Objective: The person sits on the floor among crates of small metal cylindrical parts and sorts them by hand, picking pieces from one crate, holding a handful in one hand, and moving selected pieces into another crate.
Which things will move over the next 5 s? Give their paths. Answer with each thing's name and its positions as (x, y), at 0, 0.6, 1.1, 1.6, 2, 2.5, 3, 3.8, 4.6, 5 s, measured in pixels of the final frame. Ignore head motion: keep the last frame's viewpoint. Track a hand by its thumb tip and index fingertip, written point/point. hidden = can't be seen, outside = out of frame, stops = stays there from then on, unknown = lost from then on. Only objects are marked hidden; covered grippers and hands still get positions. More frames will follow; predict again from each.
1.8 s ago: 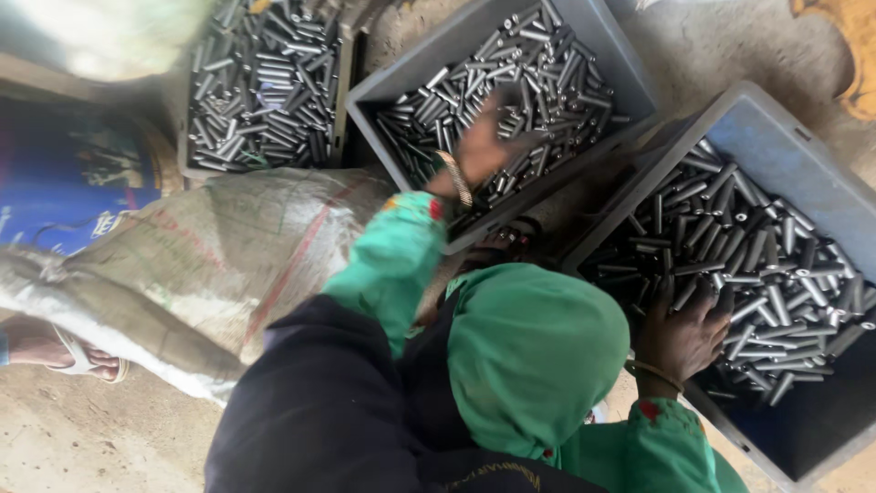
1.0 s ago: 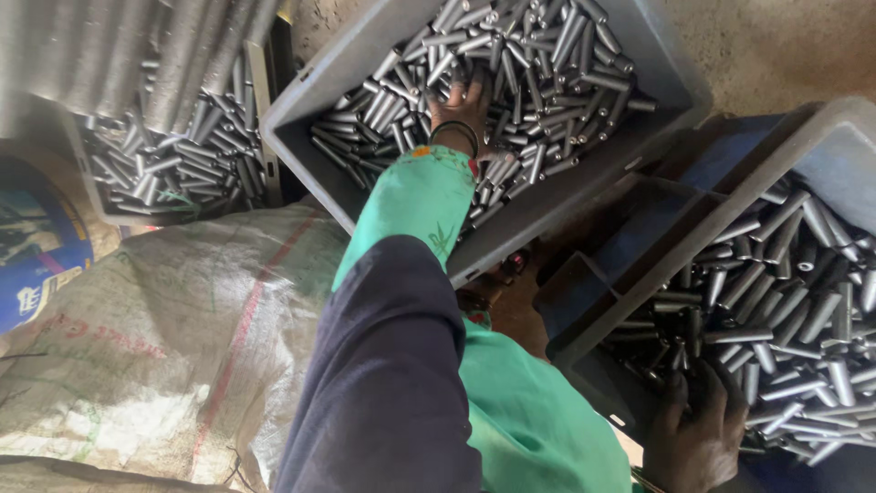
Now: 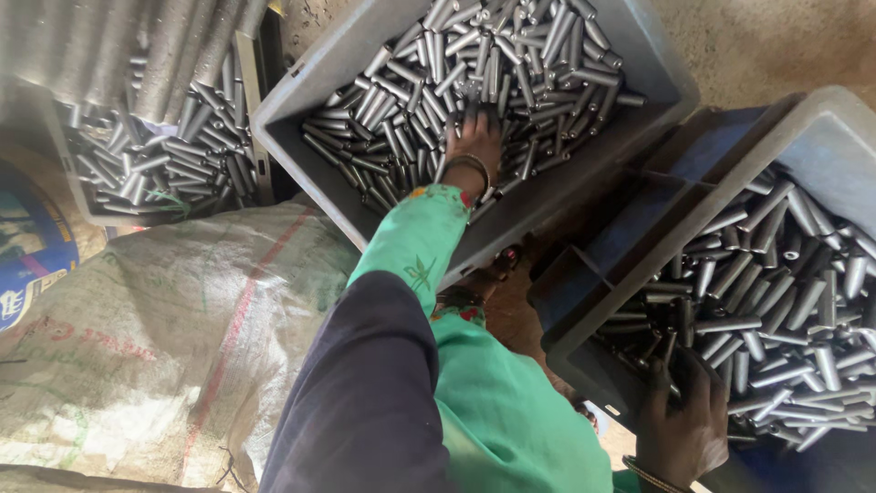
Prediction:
handful of small metal tubes: hidden hidden hidden hidden (481, 130) (470, 124) (442, 110) outside (764, 438) (782, 443)
left hand: (497, 156)/(492, 114) (493, 158)/(485, 114) (484, 151)/(486, 114) (490, 151)/(484, 113) (495, 159)/(491, 115) (495, 128)/(453, 107) (473, 132)/(467, 104) outside (811, 478)/(802, 433) outside/(770, 393)
right hand: (658, 361)/(682, 359) (655, 357)/(678, 354) (656, 359)/(676, 354) (657, 360)/(671, 355) (660, 364)/(673, 357) (655, 360)/(666, 351) (656, 334)/(670, 328) outside outside/(854, 475) (844, 481)/(783, 398)

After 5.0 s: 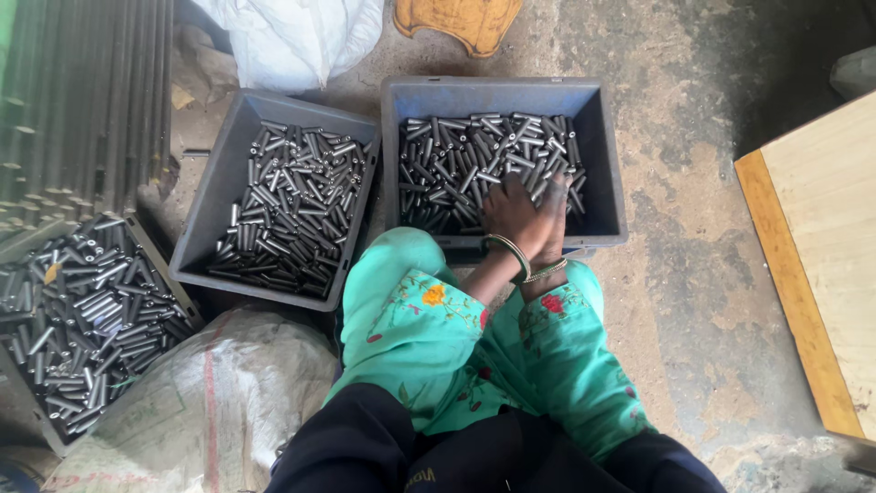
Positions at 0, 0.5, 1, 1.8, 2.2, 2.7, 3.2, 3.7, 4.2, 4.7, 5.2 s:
handful of small metal tubes: (538, 194) (541, 224) (532, 259) (553, 221) (542, 217) (543, 247) (549, 247) (560, 234) (583, 231) (563, 228) (787, 334)
left hand: (561, 183)/(522, 186) (553, 174)/(532, 197) (569, 197)/(539, 232) (485, 181)/(491, 174) (479, 170)/(492, 168) (554, 191)/(568, 194) (559, 214)/(556, 204) (544, 192)/(537, 189) (522, 176)/(538, 170) (491, 173)/(536, 163) (465, 149)/(481, 147)
right hand: (566, 182)/(513, 177) (566, 199)/(533, 188) (550, 219)/(525, 217) (553, 200)/(559, 183) (528, 208)/(546, 183) (529, 243)/(526, 220) (543, 236)/(544, 214) (560, 213)/(558, 198) (578, 221)/(605, 203) (534, 226)/(594, 204) (737, 268)/(842, 305)

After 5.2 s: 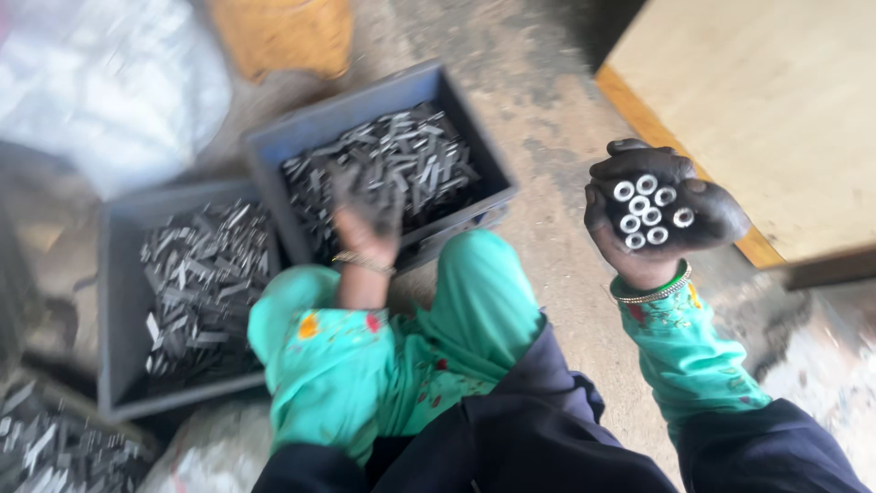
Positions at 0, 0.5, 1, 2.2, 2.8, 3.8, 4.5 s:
handful of small metal tubes: (646, 211) (763, 266) (766, 258) (779, 254) (804, 277) (546, 250) (509, 236)
left hand: (339, 167)/(360, 158) (275, 186)/(293, 186) (276, 187)/(291, 191) (283, 188)/(291, 192) (286, 189)/(295, 183) (311, 179)/(311, 173) (304, 171)/(303, 164)
right hand: (591, 173)/(667, 168) (713, 259)/(806, 229) (714, 236)/(776, 197) outside/(819, 172) (805, 259)/(850, 208) (547, 217)/(544, 214) (511, 216)/(515, 212)

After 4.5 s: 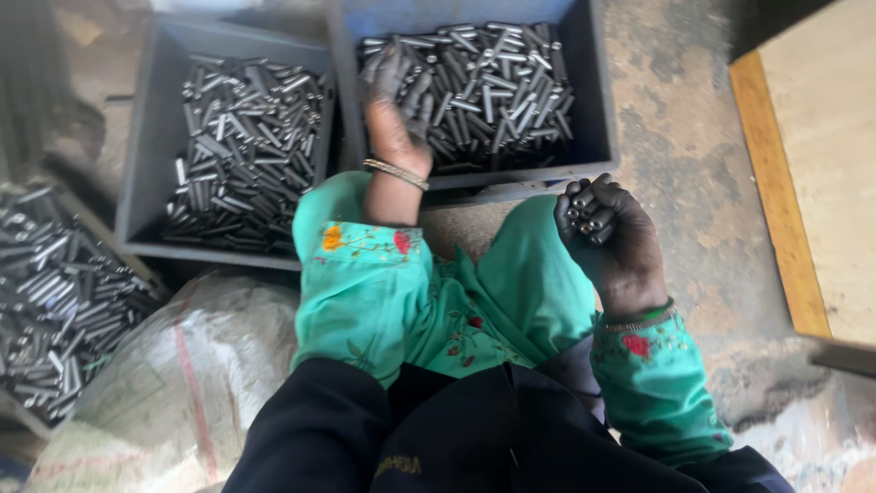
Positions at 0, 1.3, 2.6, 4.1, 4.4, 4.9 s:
handful of small metal tubes: hidden hidden hidden (298, 198) (262, 178) (208, 137)
left hand: (392, 59)/(390, 49) (269, 186)/(225, 210) (335, 185)/(293, 195) (312, 199)/(275, 198) (257, 168)/(256, 165) (213, 124)/(205, 121)
right hand: (601, 194)/(608, 191) (467, 146)/(481, 130) (486, 161)/(491, 162) (488, 166)/(493, 165) (488, 162)/(494, 163) (480, 153)/(489, 154)

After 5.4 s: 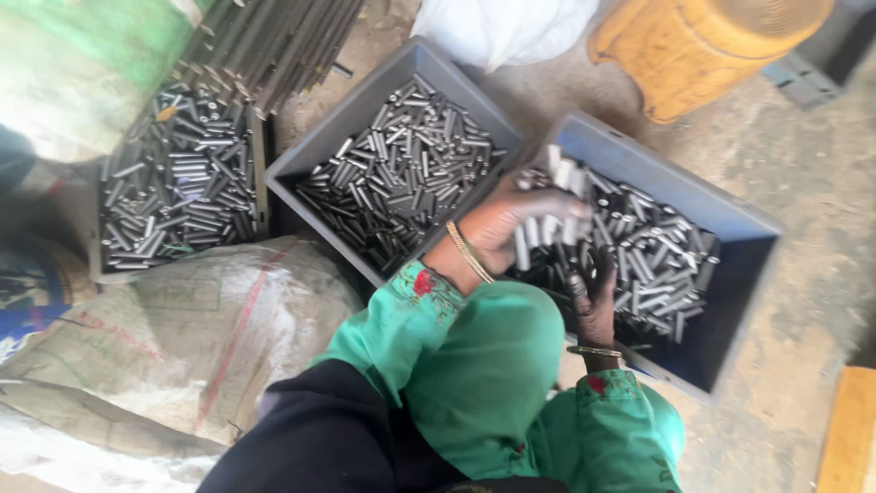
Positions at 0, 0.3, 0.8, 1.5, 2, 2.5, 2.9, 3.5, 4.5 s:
handful of small metal tubes: (550, 208) (655, 352) (634, 387) (647, 387) (642, 352) (642, 366) (682, 405) (709, 463) outside
left hand: (578, 211)/(579, 193) (699, 364)/(703, 358) (661, 373)/(656, 372) (673, 379)/(671, 371) (659, 356)/(632, 328) (673, 390)/(628, 374) (625, 290)/(669, 321) (627, 332)/(628, 321) (463, 407)/(456, 397)
right hand: (571, 271)/(606, 240) (822, 354)/(710, 275) (595, 442)/(695, 339) (619, 393)/(684, 344) (688, 375)/(636, 328) (657, 367)/(639, 348) (649, 388)/(702, 388) (715, 439)/(748, 454) outside

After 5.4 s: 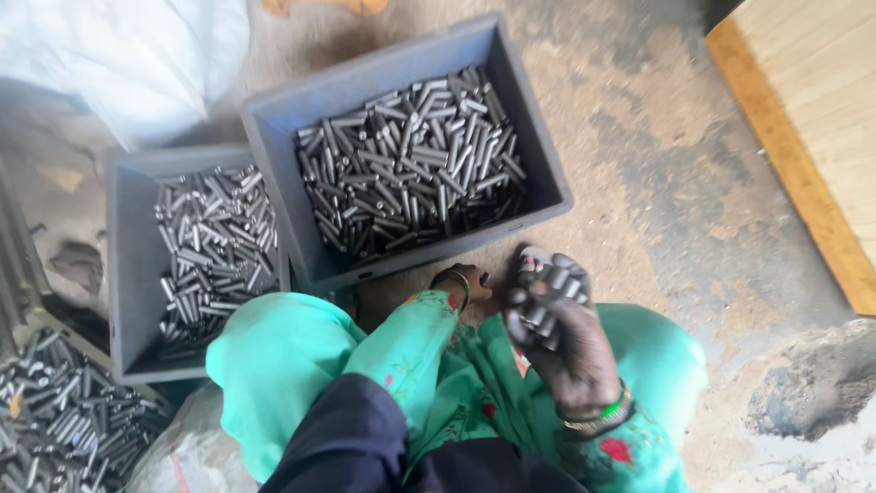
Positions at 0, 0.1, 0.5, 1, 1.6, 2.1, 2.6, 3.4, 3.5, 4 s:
handful of small metal tubes: (546, 300) (538, 294) (544, 270) (675, 371) (718, 429) (757, 469) (753, 417) outside outside (659, 328)
single small metal tube: hidden hidden (473, 278) (461, 248) (441, 239) (439, 232) (438, 229) (441, 229) (441, 228) (442, 221)
left hand: (488, 300)/(476, 290) (490, 290)/(477, 278) (471, 303)/(462, 278) (462, 268)/(447, 248) (439, 261)/(429, 241) (437, 254)/(425, 233) (435, 253)/(425, 232) (439, 250)/(429, 228) (438, 250)/(428, 230) (441, 246)/(428, 222)
right hand: (540, 290)/(560, 261) (529, 285)/(549, 257) (532, 262)/(561, 227) (602, 313)/(712, 346) (647, 327)/(818, 490) (668, 379)/outside (700, 367)/(744, 320) (745, 360)/outside (743, 367)/outside (693, 268)/(698, 276)

